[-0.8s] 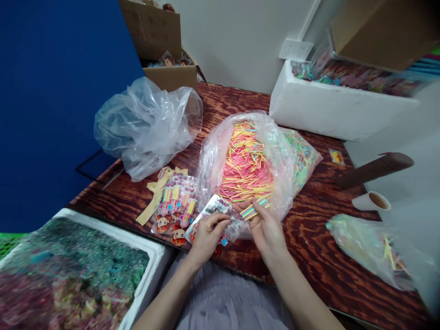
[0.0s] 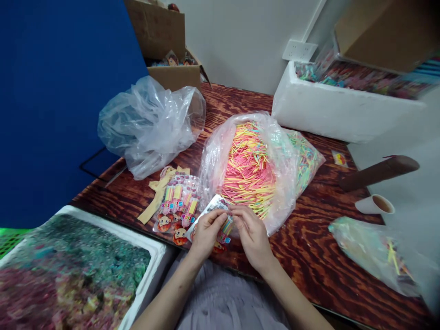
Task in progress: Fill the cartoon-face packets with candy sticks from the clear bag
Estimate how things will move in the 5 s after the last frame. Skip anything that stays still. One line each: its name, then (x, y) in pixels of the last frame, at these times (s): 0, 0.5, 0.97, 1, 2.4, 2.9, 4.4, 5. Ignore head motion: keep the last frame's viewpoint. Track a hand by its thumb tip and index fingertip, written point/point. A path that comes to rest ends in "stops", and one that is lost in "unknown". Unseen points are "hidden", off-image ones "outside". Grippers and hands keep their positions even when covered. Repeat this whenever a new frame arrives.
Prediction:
cartoon-face packet: (221, 233) (200, 226) (171, 203) (171, 202) (172, 207) stops
cartoon-face packet: (210, 209) (210, 209) (210, 209) (210, 209) (210, 209) (210, 209) (221, 228) (220, 236)
bunch of candy sticks: (226, 226) (203, 218) hidden hidden (175, 192) stops
left hand: (227, 216)/(231, 215) (195, 202)/(198, 203) (174, 181)/(173, 178) (174, 181)/(172, 177) (243, 224)/(248, 204) (215, 208)/(211, 202) (216, 207)/(213, 215) (216, 210)/(215, 219)
right hand: (238, 216)/(230, 215) (231, 220)/(225, 208) (245, 201)/(241, 197) (245, 201)/(242, 198) (245, 217)/(240, 216) (246, 216)/(239, 215) (245, 218)/(240, 218) (245, 218)/(239, 219)

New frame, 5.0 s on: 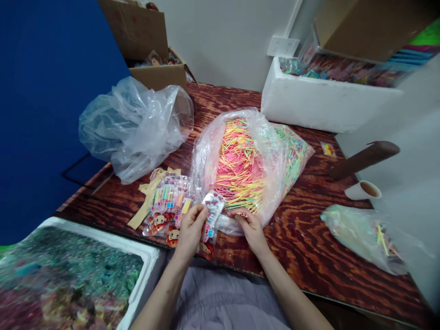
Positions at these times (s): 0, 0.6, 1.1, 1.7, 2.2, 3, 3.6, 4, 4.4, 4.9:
cartoon-face packet: (208, 234) (201, 239) (195, 241) (199, 242) (207, 239) (213, 240) (214, 244) (216, 242) (217, 226) (200, 233)
bunch of candy sticks: (240, 214) (237, 200) (235, 196) (249, 191) (247, 202) (232, 201) (233, 201) (230, 207) (216, 220) (203, 226)
left hand: (207, 208)/(206, 218) (202, 213)/(202, 215) (198, 215)/(199, 215) (204, 215)/(206, 215) (211, 216)/(212, 219) (216, 219)/(218, 230) (220, 221)/(220, 234) (221, 221)/(223, 232) (215, 217)/(222, 213) (201, 215)/(204, 213)
right hand: (237, 214)/(231, 216) (237, 199)/(237, 204) (237, 201)/(234, 202) (246, 184)/(247, 186) (241, 199)/(240, 198) (238, 188)/(232, 191) (237, 191)/(233, 194) (233, 199)/(226, 202) (226, 207)/(222, 197) (224, 219)/(217, 206)

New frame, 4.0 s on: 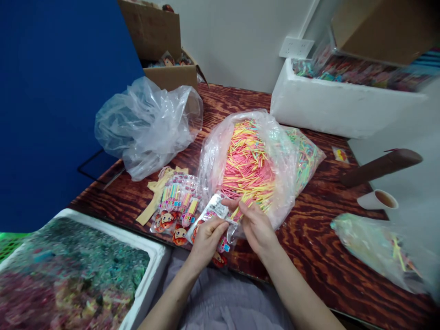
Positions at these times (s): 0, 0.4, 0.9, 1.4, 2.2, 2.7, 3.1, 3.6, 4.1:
cartoon-face packet: (223, 244) (225, 228) (208, 234) (173, 208) stops
cartoon-face packet: (210, 212) (210, 212) (210, 212) (210, 212) (210, 212) (210, 212) (210, 212) (210, 212) (220, 209)
bunch of candy sticks: (240, 210) (227, 222) (212, 227) hidden hidden (177, 191) stops
bunch of candy sticks: hidden hidden hidden hidden (257, 193) (254, 200) (260, 193) (246, 206) (249, 200)
left hand: (228, 223)/(230, 234) (223, 219)/(230, 215) (209, 216)/(211, 214) (175, 189)/(174, 186) (175, 189)/(173, 185) (211, 199)/(210, 188) (250, 205)/(250, 211) (219, 206)/(220, 198) (213, 205)/(213, 200)
right hand: (242, 201)/(235, 204) (235, 210)/(232, 199) (233, 222)/(226, 207) (246, 208)/(241, 197) (255, 179)/(255, 185) (253, 184)/(255, 185) (256, 192)/(257, 187) (243, 205)/(241, 201) (251, 201)/(244, 196)

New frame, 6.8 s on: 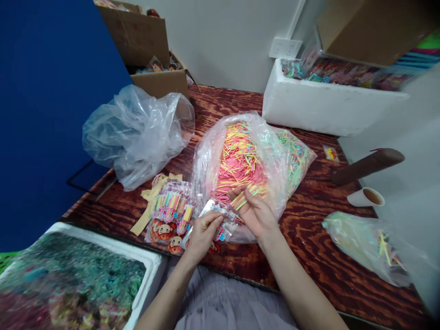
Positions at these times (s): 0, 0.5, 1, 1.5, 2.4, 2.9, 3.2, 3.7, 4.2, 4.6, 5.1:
cartoon-face packet: (219, 234) (215, 230) (212, 231) (213, 232) (196, 243) (175, 219) (176, 219) (174, 219) (176, 225) stops
bunch of candy sticks: (243, 197) (227, 207) (221, 219) (221, 221) (204, 236) (178, 204) (179, 204) (177, 203) (179, 207) stops
bunch of candy sticks: hidden hidden hidden hidden hidden hidden hidden (233, 198) (229, 206) (234, 210) (233, 210)
left hand: (222, 218)/(227, 218) (218, 217)/(221, 213) (216, 217)/(219, 215) (216, 217)/(219, 215) (200, 227)/(205, 226) (167, 196)/(168, 196) (168, 197)/(168, 196) (170, 195)/(159, 186) (217, 194)/(214, 182) (232, 195)/(237, 190) (208, 219)/(210, 208)
right hand: (247, 188)/(244, 189) (233, 202)/(226, 196) (242, 194)/(240, 191) (227, 207)/(228, 196) (219, 227)/(212, 218) (227, 205)/(227, 196) (224, 201)/(223, 200) (233, 188)/(232, 190) (227, 201)/(232, 208) (226, 211)/(228, 213) (233, 212)/(231, 214)

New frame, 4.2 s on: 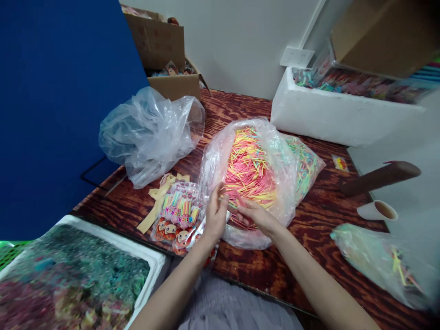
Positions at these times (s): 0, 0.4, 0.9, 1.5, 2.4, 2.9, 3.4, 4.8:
cartoon-face packet: (200, 236) (200, 236) (200, 236) (225, 224) (220, 236) (224, 241) (225, 238) (222, 249)
bunch of candy sticks: (237, 210) (243, 214) (240, 214) (240, 214) (237, 217) (239, 216) (240, 217) (235, 222)
left hand: (226, 196)/(224, 185) (241, 198)/(245, 194) (215, 221)/(217, 210) (213, 220)/(212, 213) (199, 211)/(194, 211) (211, 215)/(204, 214) (212, 216)/(215, 214) (226, 227)/(231, 226)
right hand: (236, 205)/(240, 212) (235, 215)/(236, 217) (241, 216)/(238, 218) (242, 215)/(238, 214) (245, 219)/(240, 219) (243, 220)/(238, 220) (243, 220)/(238, 220) (239, 213)/(233, 214)

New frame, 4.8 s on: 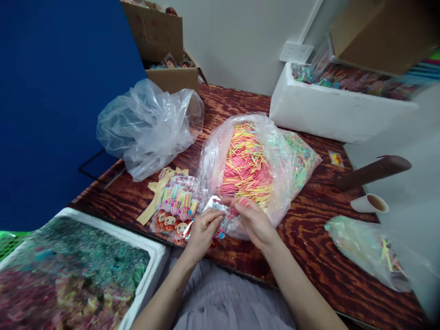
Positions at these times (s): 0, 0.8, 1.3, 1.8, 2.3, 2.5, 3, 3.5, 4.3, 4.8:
cartoon-face packet: (219, 228) (209, 230) (215, 230) (215, 230) (208, 237) (195, 227) (181, 213) (179, 213) (180, 209) (180, 209)
bunch of candy sticks: (232, 212) (215, 218) (223, 220) (222, 221) (210, 230) (198, 219) (186, 199) (181, 196) (182, 193) (182, 193)
bunch of candy sticks: hidden hidden hidden hidden hidden hidden hidden (234, 190) (243, 204) (242, 210)
left hand: (224, 217)/(229, 217) (211, 214)/(211, 209) (219, 216)/(221, 213) (218, 215)/(218, 215) (211, 216)/(213, 213) (195, 212)/(197, 212) (177, 188)/(178, 189) (172, 187)/(170, 183) (239, 204)/(238, 187) (234, 209)/(236, 193)
right hand: (236, 203)/(231, 204) (239, 200)/(235, 190) (234, 201)/(239, 193) (234, 205)/(237, 203) (220, 228)/(212, 216) (239, 199)/(231, 197) (227, 189)/(225, 189) (236, 185)/(233, 188) (242, 205)/(240, 207) (243, 211)/(240, 209)

